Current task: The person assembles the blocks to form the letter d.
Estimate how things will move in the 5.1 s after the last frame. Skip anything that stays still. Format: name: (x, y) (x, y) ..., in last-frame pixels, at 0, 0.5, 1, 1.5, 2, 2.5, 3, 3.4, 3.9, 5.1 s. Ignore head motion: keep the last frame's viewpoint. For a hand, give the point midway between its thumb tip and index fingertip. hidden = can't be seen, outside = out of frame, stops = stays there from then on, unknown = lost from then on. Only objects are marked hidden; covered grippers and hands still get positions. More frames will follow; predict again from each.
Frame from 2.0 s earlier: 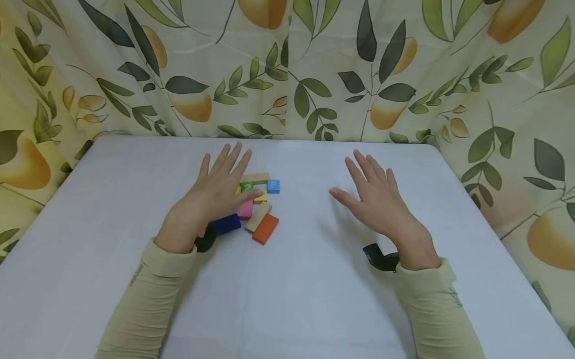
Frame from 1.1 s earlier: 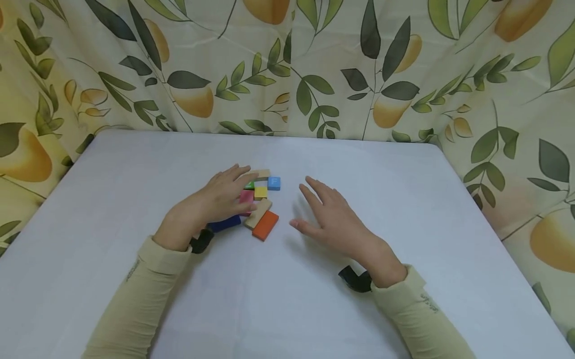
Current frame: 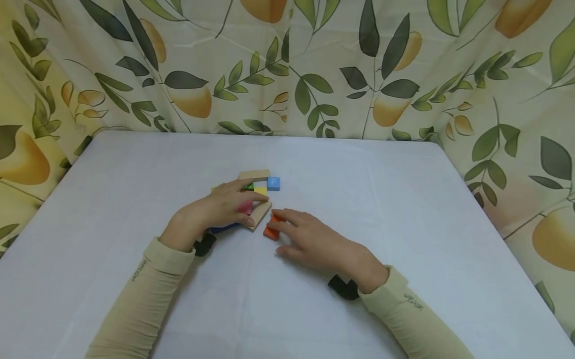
orange rectangular block: (273, 227) (293, 226) (309, 228) (317, 232) (319, 232) (319, 233) (320, 237) (318, 241) (320, 237) (320, 234)
long plain wooden block: (260, 213) (259, 216) (263, 216) (273, 216) (291, 212) (293, 208) (302, 205) (309, 206) (314, 206) (318, 204)
left hand: (270, 213) (268, 214) (274, 216) (287, 217) (305, 215) (304, 210) (312, 206) (319, 206) (322, 209) (328, 204)
right hand: (284, 238) (302, 237) (318, 240) (325, 243) (328, 238) (331, 235) (327, 241) (327, 244) (329, 242) (330, 234)

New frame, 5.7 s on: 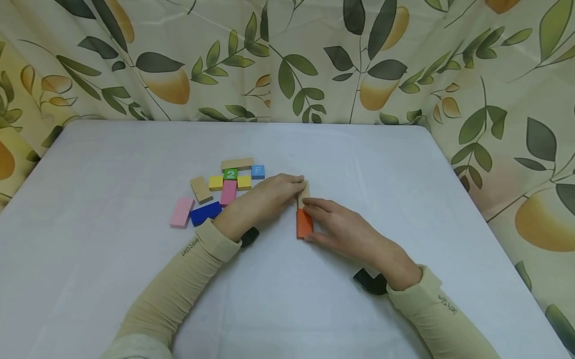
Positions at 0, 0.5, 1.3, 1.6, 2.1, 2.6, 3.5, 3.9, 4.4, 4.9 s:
long plain wooden block: (237, 164) (237, 164) (237, 164) (248, 163) (257, 162) (266, 162) (281, 169) (282, 169) (286, 170) (292, 170)
left hand: (309, 191) (305, 186) (261, 163) (257, 166) (264, 169) (280, 170) (290, 172) (287, 168) (295, 168) (302, 169)

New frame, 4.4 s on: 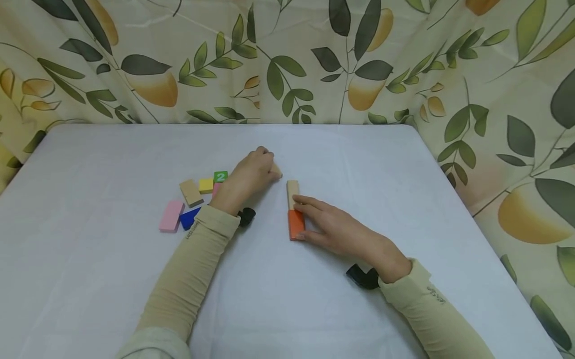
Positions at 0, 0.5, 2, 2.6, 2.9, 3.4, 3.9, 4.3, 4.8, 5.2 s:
orange rectangular block: (296, 224) (296, 224) (296, 224) (296, 231) (296, 234) (296, 240) stops
long plain wooden block: (293, 194) (293, 194) (293, 194) (293, 201) (293, 206) stops
long plain wooden block: (276, 171) (282, 170) (291, 174) (293, 179) (293, 182) (293, 183) (292, 178) stops
left hand: (285, 169) (293, 169) (304, 173) (306, 178) (306, 181) (306, 182) (294, 173) (268, 165) (245, 175) (239, 188)

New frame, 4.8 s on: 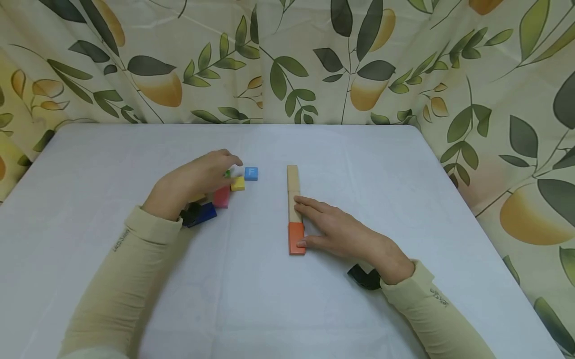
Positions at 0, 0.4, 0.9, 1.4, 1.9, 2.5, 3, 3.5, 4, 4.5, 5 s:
dark pink rectangular block: (222, 197) (222, 197) (222, 196) (228, 202) (245, 205) (268, 185) (276, 177) (280, 161) (286, 151) (293, 154) (292, 159)
left hand: (248, 174) (242, 187) (239, 195) (243, 202) (259, 206) (279, 186) (285, 179) (289, 165) (298, 150) (304, 152) (306, 158)

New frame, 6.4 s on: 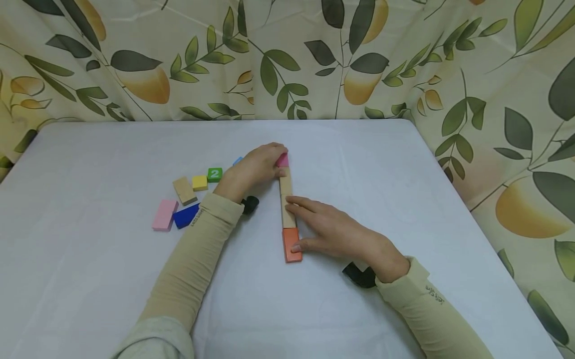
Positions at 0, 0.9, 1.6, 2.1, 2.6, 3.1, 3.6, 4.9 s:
light blue square letter block: (238, 162) (238, 162) (238, 162) (242, 166) (252, 172) (261, 182) (268, 189) (273, 191)
left hand: (297, 163) (292, 161) (256, 165) (254, 170) (264, 172) (274, 182) (281, 188) (287, 192)

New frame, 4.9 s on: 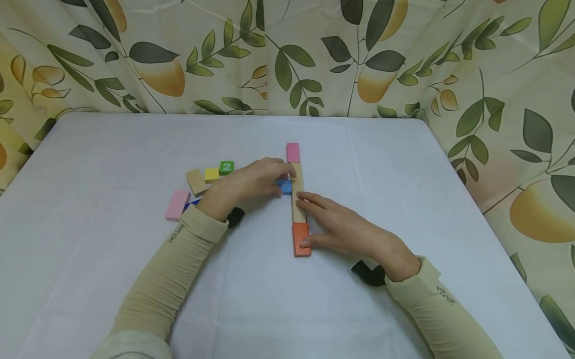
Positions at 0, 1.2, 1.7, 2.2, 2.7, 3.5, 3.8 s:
yellow square block: hidden (244, 175) (247, 176) (258, 182) (267, 186) stops
left hand: (298, 188) (256, 174) (261, 179) (272, 183) (280, 187) (285, 188) (281, 180)

